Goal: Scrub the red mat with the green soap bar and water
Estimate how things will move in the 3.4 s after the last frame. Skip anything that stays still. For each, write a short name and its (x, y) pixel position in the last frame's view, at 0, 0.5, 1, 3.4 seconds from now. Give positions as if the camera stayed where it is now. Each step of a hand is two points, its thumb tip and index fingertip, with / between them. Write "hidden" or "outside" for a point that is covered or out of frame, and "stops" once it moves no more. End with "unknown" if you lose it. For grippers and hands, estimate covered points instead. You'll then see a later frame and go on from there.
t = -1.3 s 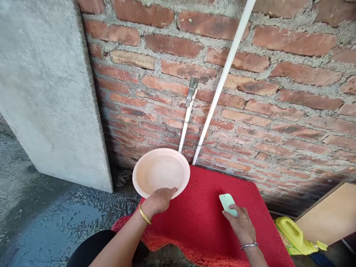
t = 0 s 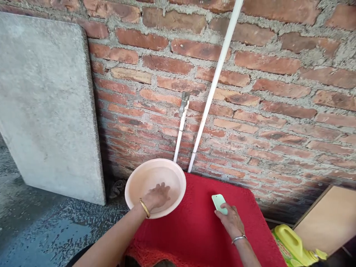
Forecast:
light green soap bar: (220, 204) (201, 189) (197, 187) (258, 199)
left hand: (168, 198)/(169, 189) (169, 204)/(168, 180) (170, 206)/(167, 181) (165, 204)/(165, 179)
right hand: (218, 210)/(219, 209) (199, 195)/(201, 194) (195, 194)/(197, 191) (254, 199)/(255, 200)

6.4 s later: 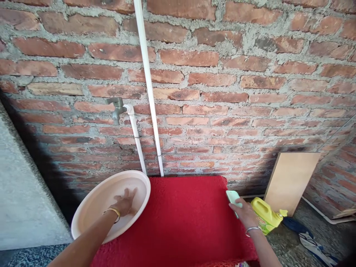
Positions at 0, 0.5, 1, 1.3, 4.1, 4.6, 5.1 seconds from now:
light green soap bar: (234, 199) (199, 203) (227, 203) (177, 201) (199, 225) (212, 231) (180, 243)
right hand: (233, 203)/(234, 203) (201, 213)/(201, 208) (224, 207)/(225, 206) (176, 210)/(177, 206) (199, 237)/(200, 231) (210, 242)/(214, 236) (181, 260)/(180, 249)

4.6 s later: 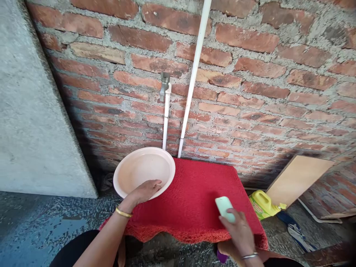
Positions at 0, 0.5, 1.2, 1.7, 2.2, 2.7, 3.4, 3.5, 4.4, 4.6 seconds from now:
light green soap bar: (225, 209) (198, 213) (195, 205) (200, 195) (253, 205) (203, 179) (211, 179) (208, 179) (248, 188) (209, 177)
left hand: (161, 185)/(163, 186) (160, 185)/(163, 187) (161, 185)/(163, 187) (160, 185)/(163, 185) (155, 180)/(157, 180) (156, 166)/(158, 164) (161, 165)/(160, 163) stops
right hand: (224, 217)/(226, 213) (199, 225)/(198, 218) (195, 216)/(195, 209) (200, 206)/(201, 200) (251, 208)/(254, 208) (202, 185)/(203, 183) (208, 181)/(210, 181) (204, 182)/(206, 181) (239, 188)/(241, 190) (207, 182)/(208, 181)

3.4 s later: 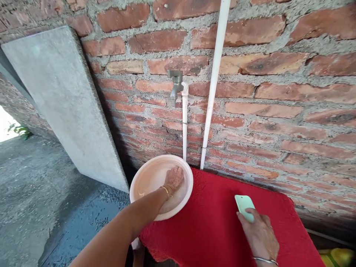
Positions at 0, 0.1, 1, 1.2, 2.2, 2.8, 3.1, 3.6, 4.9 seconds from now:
light green soap bar: (245, 208) (241, 206) (322, 245) (241, 204) (270, 205) (223, 180) (286, 201) (206, 184) (200, 178)
right hand: (239, 210)/(243, 210) (233, 209)/(237, 208) (301, 238)/(304, 241) (239, 211)/(241, 209) (266, 209)/(270, 210) (222, 187)/(223, 183) (281, 204)/(286, 205) (204, 192)/(206, 189) (198, 186)/(201, 183)

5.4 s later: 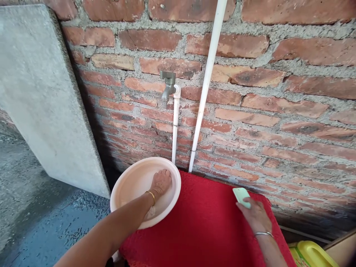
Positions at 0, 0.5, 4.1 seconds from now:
light green soap bar: (242, 197) (199, 179) (288, 266)
left hand: (167, 176)/(168, 176) (167, 177)/(168, 176) (157, 203)/(161, 196)
right hand: (239, 201)/(242, 201) (197, 185)/(198, 183) outside

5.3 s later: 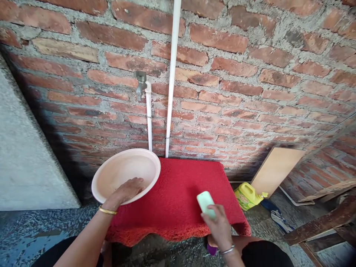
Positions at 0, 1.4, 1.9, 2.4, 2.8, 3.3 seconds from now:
light green soap bar: (206, 205) (170, 211) (161, 207) (153, 203) (217, 191) hidden
right hand: (205, 213)/(206, 209) (171, 223)/(170, 215) unknown

